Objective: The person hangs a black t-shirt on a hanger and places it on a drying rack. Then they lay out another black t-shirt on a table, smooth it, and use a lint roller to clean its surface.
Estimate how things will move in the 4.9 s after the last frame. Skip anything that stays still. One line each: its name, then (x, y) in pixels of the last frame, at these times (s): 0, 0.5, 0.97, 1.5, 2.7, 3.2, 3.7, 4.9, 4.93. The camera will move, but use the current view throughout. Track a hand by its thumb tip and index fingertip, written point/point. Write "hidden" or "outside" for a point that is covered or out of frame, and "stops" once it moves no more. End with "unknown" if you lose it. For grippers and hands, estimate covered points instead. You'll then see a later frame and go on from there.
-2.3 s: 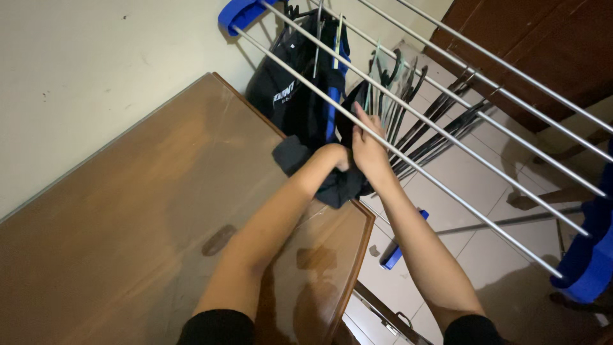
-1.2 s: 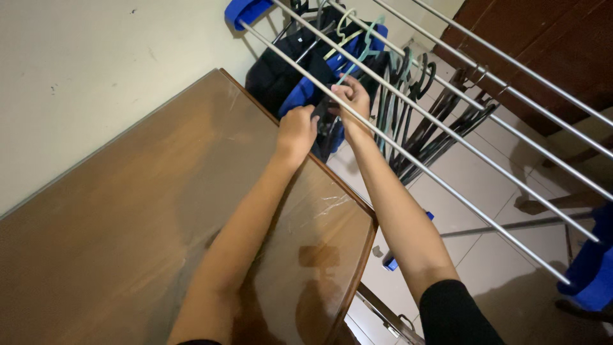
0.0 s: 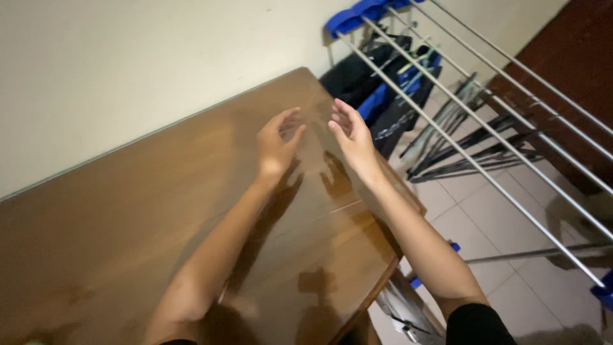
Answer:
left hand: (303, 129)/(296, 110) (140, 209)/(111, 185) (111, 276)/(73, 253) (144, 293)/(116, 269) (99, 336)/(62, 307) outside outside outside outside
right hand: (332, 126)/(339, 103) (190, 183)/(183, 156) (154, 240)/(143, 216) (183, 285)/(173, 259) (146, 300)/(141, 264) outside outside outside outside

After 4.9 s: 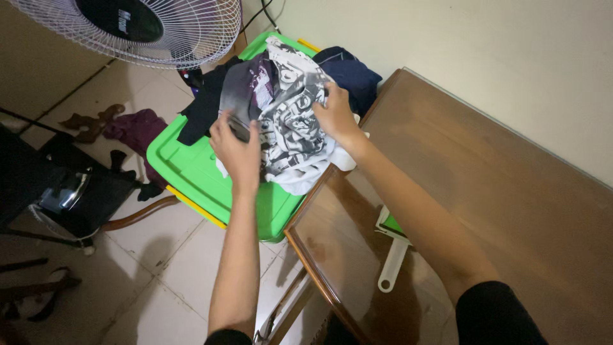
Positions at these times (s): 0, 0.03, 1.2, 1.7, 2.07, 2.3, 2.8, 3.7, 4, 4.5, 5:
black t-shirt with pink logo: (244, 91) (244, 92) (339, 45) (477, 106) outside outside outside (597, 309) outside outside outside
black-and-white patterned garment: (295, 120) (293, 121) (313, 139) (314, 124) stops
left hand: (253, 127)/(238, 119) (251, 127)/(237, 119) (307, 143)/(277, 117) (377, 156)/(354, 96) outside outside outside (611, 322)/(608, 300) outside/(612, 323) outside outside
right hand: (315, 100)/(324, 82) (312, 104)/(324, 81) (356, 32)/(359, 21) (548, 48)/(535, 32) outside outside outside outside outside outside outside

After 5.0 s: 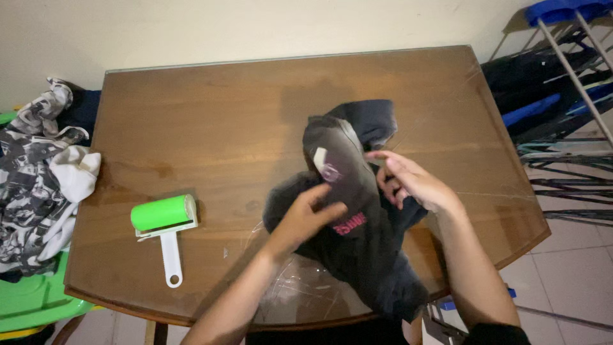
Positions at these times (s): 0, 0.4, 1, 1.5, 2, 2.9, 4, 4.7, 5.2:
black t-shirt with pink logo: (350, 206) (344, 205) (338, 201) (326, 205) (327, 204) (303, 116) (292, 125) (308, 123) (321, 175)
left hand: (344, 207)/(351, 189) (317, 189)/(319, 152) (301, 172)/(312, 142) (273, 158)/(280, 148) (251, 184)/(269, 168) (289, 151)/(284, 133) (271, 173)/(297, 125) (216, 166)/(233, 126) (242, 285)/(243, 269)
right hand: (384, 165)/(367, 161) (366, 164)/(356, 163) (358, 145)/(348, 92) (391, 154)/(368, 152) (390, 153)/(381, 152) (358, 133)/(349, 117) (336, 137)/(331, 130) (412, 117)/(400, 103) (441, 258)/(417, 245)

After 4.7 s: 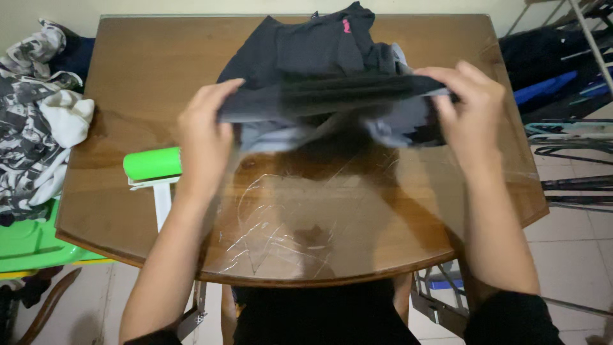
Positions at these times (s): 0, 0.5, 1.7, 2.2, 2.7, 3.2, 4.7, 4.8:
black t-shirt with pink logo: (321, 86) (329, 145) (325, 168) (328, 175) stops
left hand: (219, 127)/(239, 83) (242, 251)/(243, 236) (344, 111)/(331, 71) (363, 153)/(371, 122) (341, 120)/(329, 93) (342, 124)/(331, 98) (325, 110)/(326, 95) (326, 110)/(327, 94)
right hand: (433, 88)/(422, 70) (446, 238)/(421, 225) (411, 110)/(406, 100) (411, 108)/(414, 83) (403, 142)/(421, 110) (345, 91)/(343, 81) (336, 93)/(337, 84) (337, 96)/(340, 86)

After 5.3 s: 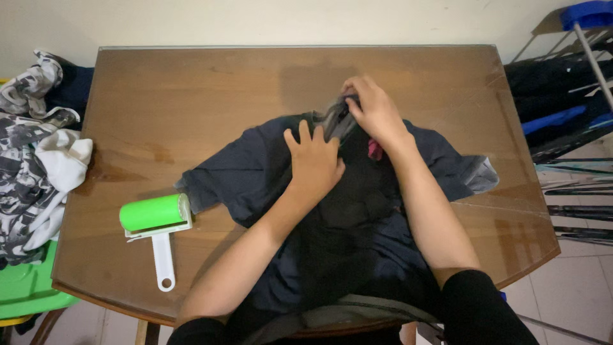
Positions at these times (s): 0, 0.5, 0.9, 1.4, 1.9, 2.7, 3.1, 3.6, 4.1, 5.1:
black t-shirt with pink logo: (337, 211) (337, 203) (331, 203) (326, 202) (322, 199) (328, 201) (330, 201) (329, 187) (318, 163) (321, 152)
left hand: (338, 162)/(333, 144) (330, 139)/(319, 117) (316, 131)/(300, 111) (318, 131)/(309, 132) (300, 122)/(291, 104) (304, 127)/(288, 99) (300, 125)/(289, 97) (282, 136)/(258, 106) (265, 99)/(253, 65) (267, 94)/(242, 59)
right hand: (347, 101)/(346, 88) (331, 111)/(337, 84) (323, 118)/(318, 106) (328, 102)/(328, 98) (320, 119)/(322, 109) (321, 119)/(321, 105) (326, 120)/(322, 108) (329, 101)/(324, 80) (357, 81)/(353, 68) (386, 105)/(411, 76)

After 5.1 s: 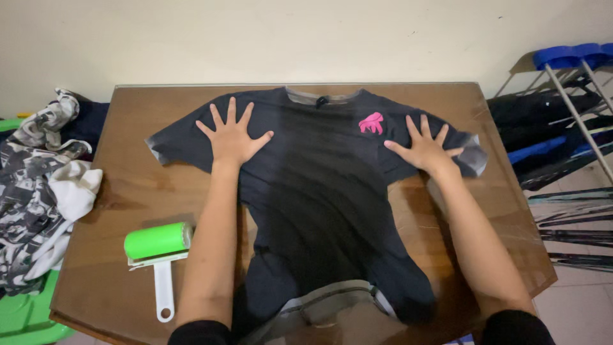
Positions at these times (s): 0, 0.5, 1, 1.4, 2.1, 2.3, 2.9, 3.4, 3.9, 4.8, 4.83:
black t-shirt with pink logo: (324, 190) (324, 181) (321, 189) (329, 195) (325, 223) (327, 230) (338, 245) (339, 236) (328, 249) (331, 229) (332, 229)
left hand: (272, 135)/(250, 103) (272, 133)/(249, 103) (312, 213)/(297, 202) (302, 321)/(308, 291) (228, 330)/(234, 309) (179, 302)/(180, 284) outside (319, 292)/(309, 243) (307, 331)/(301, 280) (318, 157)/(292, 126) (318, 158)/(292, 126)
right hand: (385, 145)/(408, 118) (389, 131)/(408, 102) (384, 232)/(374, 216) (401, 276)/(391, 269) (462, 305)/(428, 270) (549, 267)/(535, 232) outside/(484, 343) (397, 269)/(397, 229) (398, 297)/(391, 243) (453, 166)/(458, 157) (454, 164)/(460, 154)

